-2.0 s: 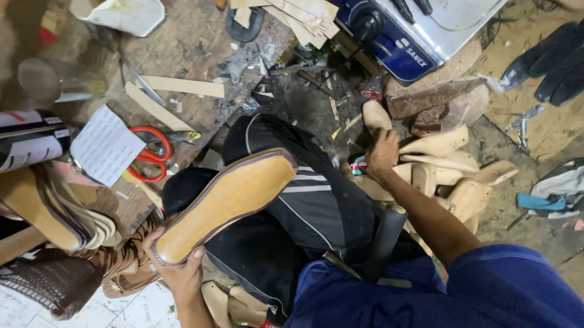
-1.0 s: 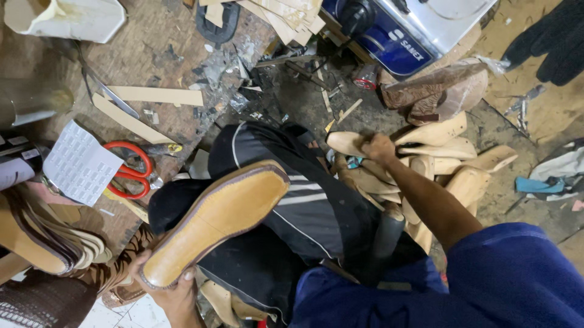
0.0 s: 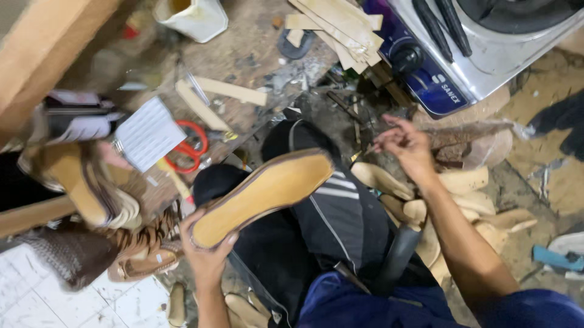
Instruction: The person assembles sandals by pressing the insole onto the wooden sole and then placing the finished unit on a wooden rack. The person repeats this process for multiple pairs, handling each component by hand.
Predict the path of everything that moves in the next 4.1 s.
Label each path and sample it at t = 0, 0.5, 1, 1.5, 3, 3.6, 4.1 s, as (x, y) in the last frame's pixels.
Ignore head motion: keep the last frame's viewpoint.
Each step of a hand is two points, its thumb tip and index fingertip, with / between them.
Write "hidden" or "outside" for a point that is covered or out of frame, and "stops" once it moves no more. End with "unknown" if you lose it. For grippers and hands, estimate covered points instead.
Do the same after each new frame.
wooden last with tan insole attached: (263, 196) (298, 174) (300, 168) (297, 170) (294, 166) (297, 159) (288, 159)
black-handled hammer: (397, 258) (397, 258) (397, 258) (397, 258) (301, 226) (269, 261) (398, 248)
left hand: (236, 234)/(202, 213) (282, 199)/(251, 174) (282, 195)/(252, 169) (280, 196)/(250, 171) (274, 195)/(243, 171) (273, 190)/(243, 166) (291, 161)/(293, 137)
right hand: (384, 139)/(384, 118) (264, 179)/(260, 177) (255, 175)/(256, 169) (249, 183)/(250, 179) (300, 223)/(295, 210) (270, 243)/(269, 224) (399, 222)/(399, 210)

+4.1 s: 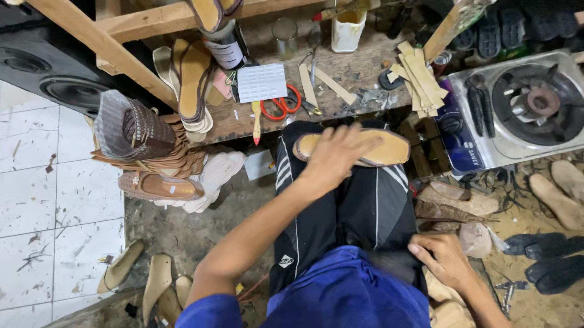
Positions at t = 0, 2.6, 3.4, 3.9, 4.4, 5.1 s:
wooden last with tan insole attached: (356, 147) outside hidden hidden hidden hidden
left hand: (353, 153)/(375, 129) outside (346, 197)/(344, 197) (347, 193)/(352, 191) (340, 179)/(342, 182) (324, 174)/(329, 164)
right hand: (406, 245)/(407, 237) (363, 182)/(368, 179) (376, 189)/(352, 200) (382, 179)/(359, 193) (375, 169)/(362, 176) (358, 168)/(357, 164)

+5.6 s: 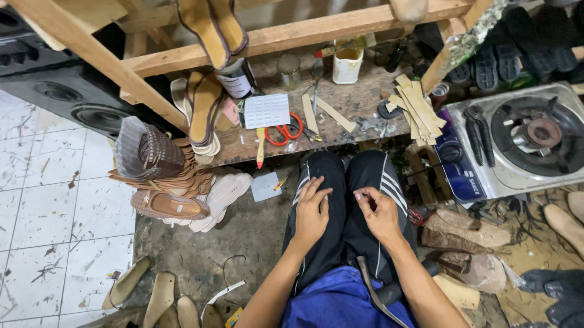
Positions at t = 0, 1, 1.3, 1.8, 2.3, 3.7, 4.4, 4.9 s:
black-handled hammer: (394, 292) (396, 288) (387, 230) (356, 119) (362, 124) stops
red-handled scissors: (282, 130) (282, 130) (282, 130) (282, 130) (282, 130) (254, 139) (245, 142) (247, 127)
white label sheet: (266, 111) (266, 111) (266, 111) (266, 111) (266, 111) (260, 117) (256, 119) (227, 122)
utility knife: (311, 134) (311, 134) (311, 134) (311, 134) (311, 134) (311, 134) (299, 145) (269, 139)
left hand: (324, 200)/(330, 191) (312, 221)/(316, 213) (315, 221)/(318, 211) (306, 219)/(309, 210) (301, 190)/(277, 169) (249, 152)/(253, 142) (291, 139)/(295, 132) (265, 142)/(268, 133)
right hand: (358, 195)/(357, 193) (399, 309)/(400, 270) (396, 245)/(398, 225) (357, 134)/(365, 122) (381, 242)/(396, 217) (377, 220)/(400, 192) (381, 222)/(406, 194) (376, 219)/(399, 192)

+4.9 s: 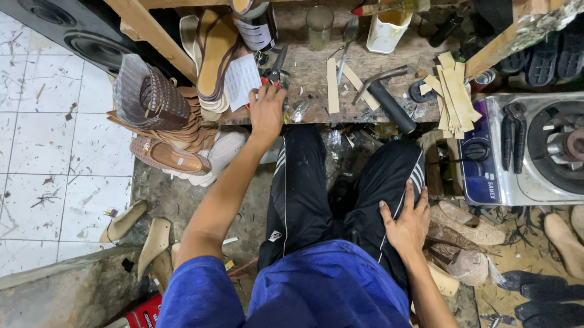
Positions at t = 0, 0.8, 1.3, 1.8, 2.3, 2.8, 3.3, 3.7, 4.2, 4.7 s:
red-handled scissors: (263, 84) (267, 96) stops
utility knife: (285, 102) (295, 95) stops
worn wooden shoe last: outside outside outside outside (439, 121) (424, 208) (434, 202) (517, 1) outside outside
left hand: (280, 103)/(284, 94) (309, 188)/(300, 165) (308, 179)/(299, 157) (306, 171)/(295, 151) outside (254, 89)/(252, 74) (315, 170)/(310, 149) (314, 165)/(309, 146) (309, 164)/(304, 147) (229, 29)/(222, 8)
right hand: (382, 204)/(412, 180) (396, 183)/(430, 163) (443, 86)/(483, 58) outside (429, 157)/(443, 130) (415, 228)/(435, 216) (421, 218)/(444, 206) (496, 48)/(532, 10) outside (383, 210)/(398, 190)

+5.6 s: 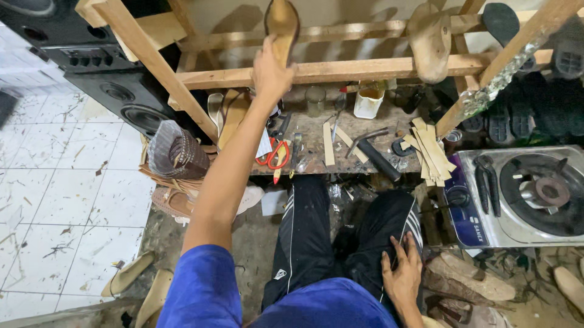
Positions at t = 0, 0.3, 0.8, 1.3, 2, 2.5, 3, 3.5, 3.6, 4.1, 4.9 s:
stack of tan insoles: (281, 32) (311, 146) (294, 180) (275, 166) (230, 120) (228, 133) stops
tan and brown insole: hidden hidden (303, 175) (307, 179) (336, 187) (307, 218) (331, 253) (363, 269) (368, 272) (366, 275) (371, 252)
left hand: (296, 64)/(274, 35) (309, 173)/(299, 147) (302, 215)/(286, 189) (288, 200)/(268, 177) (255, 140)/(240, 128) (314, 214)/(322, 207) (317, 241)/(344, 242) (353, 249)/(381, 257) (359, 251)/(384, 259) (355, 251)/(383, 259) (357, 235)/(375, 224)
right hand: (384, 255)/(393, 238) (379, 248)/(384, 230) (307, 235)/(306, 214) (325, 219)/(316, 207) (347, 227)/(337, 214) (333, 270)/(340, 243) (397, 317)/(398, 305) outside outside (378, 314)/(385, 307) (398, 301)/(403, 282)

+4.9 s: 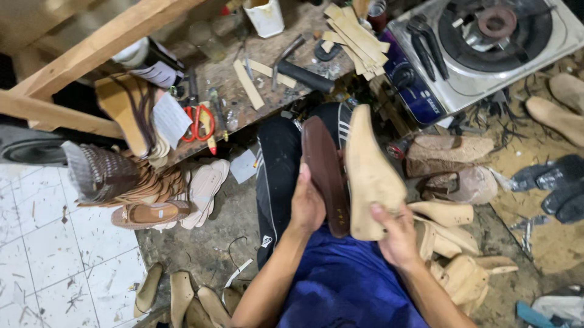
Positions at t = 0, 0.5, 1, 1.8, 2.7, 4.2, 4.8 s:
tan and brown insole: (326, 175) (277, 155) hidden hidden hidden hidden hidden
pale wooden shoe last: (370, 173) (311, 178) (275, 163) (279, 169) (267, 179) (233, 204) (242, 196)
left hand: (303, 166)/(321, 144) (274, 177)/(287, 147) (236, 145)/(277, 131) (245, 151)/(278, 138) (246, 169)/(273, 154) (205, 199)/(238, 180) (213, 185)/(240, 166)
right hand: (373, 206)/(375, 186) (324, 211)/(328, 187) (314, 216)/(316, 176) (315, 216)/(317, 179) (347, 201)/(351, 188) outside outside

